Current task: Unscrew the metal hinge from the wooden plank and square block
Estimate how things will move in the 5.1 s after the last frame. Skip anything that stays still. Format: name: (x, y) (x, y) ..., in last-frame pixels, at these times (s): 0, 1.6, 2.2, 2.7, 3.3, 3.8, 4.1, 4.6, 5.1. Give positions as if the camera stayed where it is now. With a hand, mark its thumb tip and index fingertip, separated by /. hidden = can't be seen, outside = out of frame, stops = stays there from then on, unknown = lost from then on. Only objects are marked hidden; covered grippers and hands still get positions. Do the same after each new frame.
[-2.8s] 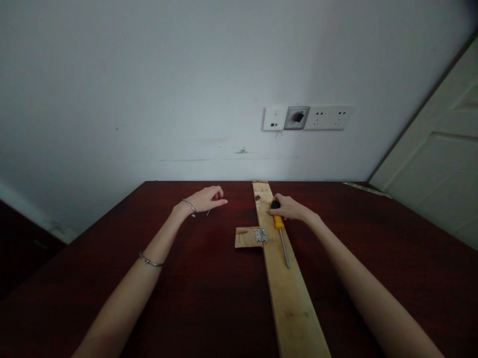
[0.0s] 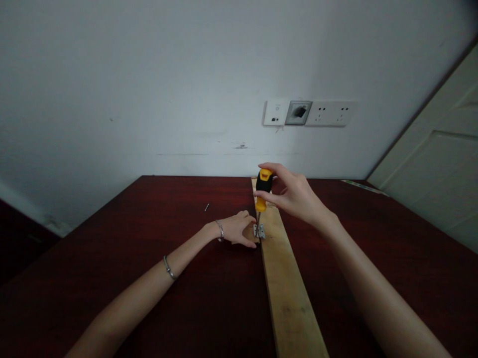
right hand: (257, 194)/(258, 169) (264, 195)/(258, 168) (267, 196)/(261, 169) (265, 195)/(265, 174) (265, 196)/(264, 174) (266, 196)/(265, 175) (255, 194)/(270, 181) (265, 199)/(268, 184) (266, 195)/(258, 173)

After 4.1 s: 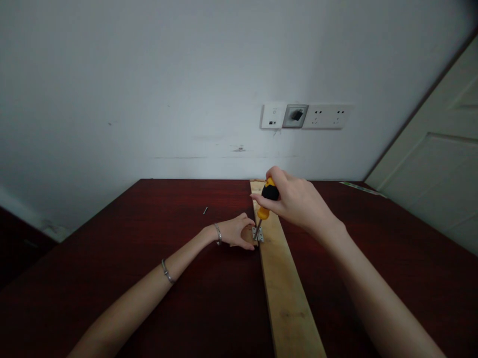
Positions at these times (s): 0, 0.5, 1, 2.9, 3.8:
right hand: (253, 197)/(268, 184) (263, 202)/(266, 187) (264, 198)/(255, 176) (257, 200)/(264, 178) (259, 198)/(260, 182)

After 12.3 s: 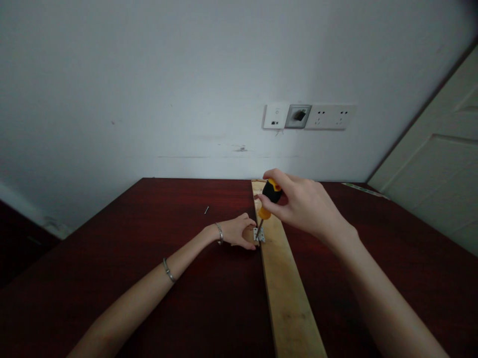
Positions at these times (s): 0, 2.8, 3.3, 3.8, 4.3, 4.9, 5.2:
right hand: (262, 197)/(265, 182) (260, 195)/(256, 177) (258, 196)/(261, 175) (255, 196)/(256, 178) (255, 194)/(268, 179) (261, 194)/(264, 183) (261, 199)/(260, 175)

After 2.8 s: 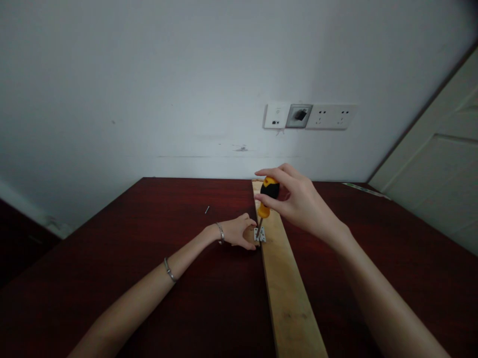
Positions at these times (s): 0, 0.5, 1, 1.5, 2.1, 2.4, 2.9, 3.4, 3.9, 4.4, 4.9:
right hand: (261, 195)/(257, 176) (259, 196)/(262, 175) (256, 196)/(257, 178) (256, 194)/(268, 179) (262, 194)/(265, 182) (262, 199)/(261, 175) (265, 198)/(264, 176) (260, 197)/(268, 187) (266, 196)/(265, 173) (265, 193)/(268, 175) (256, 194)/(267, 179)

